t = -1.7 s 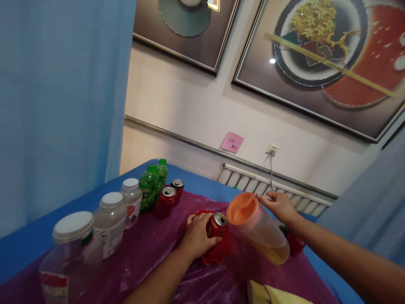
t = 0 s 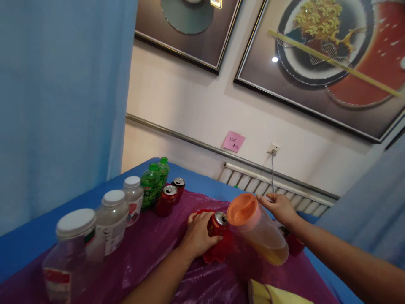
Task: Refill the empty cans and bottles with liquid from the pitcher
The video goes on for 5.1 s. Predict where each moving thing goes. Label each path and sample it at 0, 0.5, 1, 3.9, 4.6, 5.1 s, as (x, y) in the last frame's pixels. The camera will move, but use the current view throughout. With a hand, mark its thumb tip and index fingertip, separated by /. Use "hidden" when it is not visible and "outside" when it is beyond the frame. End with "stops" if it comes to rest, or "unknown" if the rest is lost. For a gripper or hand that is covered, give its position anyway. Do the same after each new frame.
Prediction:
clear pitcher with orange lid: (258, 230) (252, 222) (261, 223) (267, 226) stops
red drink can: (217, 227) (212, 225) (207, 220) (311, 258) stops
left hand: (220, 240)/(218, 216) (218, 236)/(216, 214) (217, 226)/(211, 206) (221, 220)/(222, 208) (225, 209)/(225, 198) (183, 212)/(175, 197)
right hand: (257, 197)/(274, 206) (265, 197)/(275, 210) (285, 210)/(284, 223) outside/(165, 297) outside/(154, 301) outside

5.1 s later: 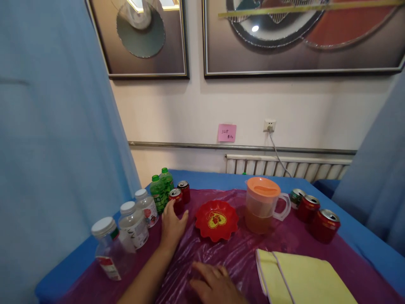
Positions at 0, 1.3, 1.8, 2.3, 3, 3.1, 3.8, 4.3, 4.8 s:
clear pitcher with orange lid: (261, 205) (261, 205) (261, 205) (261, 205) (259, 202) (257, 202) (255, 198) (250, 201) (250, 201)
red drink can: (176, 201) (210, 208) (237, 223) (219, 203) (213, 206) (212, 207) (213, 210) stops
left hand: (185, 209)/(177, 199) (217, 209)/(205, 195) (233, 229)/(230, 203) (221, 210)/(215, 192) (214, 213)/(210, 199) (215, 214)/(212, 200) (216, 218)/(213, 201) (217, 221)/(214, 203) (218, 223)/(215, 204)
right hand: (194, 301)/(185, 286) (230, 250)/(234, 220) (232, 247)/(239, 217) (272, 230)/(271, 224) (278, 187)/(281, 200) (276, 184)/(281, 198) (253, 171)/(268, 179) (244, 175)/(261, 181) (242, 175)/(257, 179)

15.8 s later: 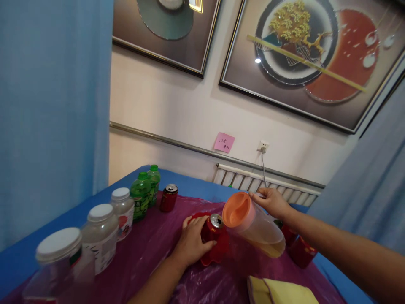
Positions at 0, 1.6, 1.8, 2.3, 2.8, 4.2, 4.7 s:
clear pitcher with orange lid: (254, 225) (254, 220) (255, 220) (260, 218) stops
red drink can: (212, 230) (211, 220) (211, 220) (219, 221) (230, 232) (334, 268) (334, 268)
left hand: (213, 244)/(212, 218) (210, 228)/(203, 211) (209, 227)/(202, 210) (215, 232)/(208, 206) (217, 244)/(217, 213) (210, 221)/(208, 210) (203, 200)/(198, 195)
right hand: (249, 194)/(265, 202) (280, 210)/(278, 222) (280, 212)/(276, 224) (247, 250)/(251, 230) (222, 249)/(229, 222) outside/(222, 295) outside

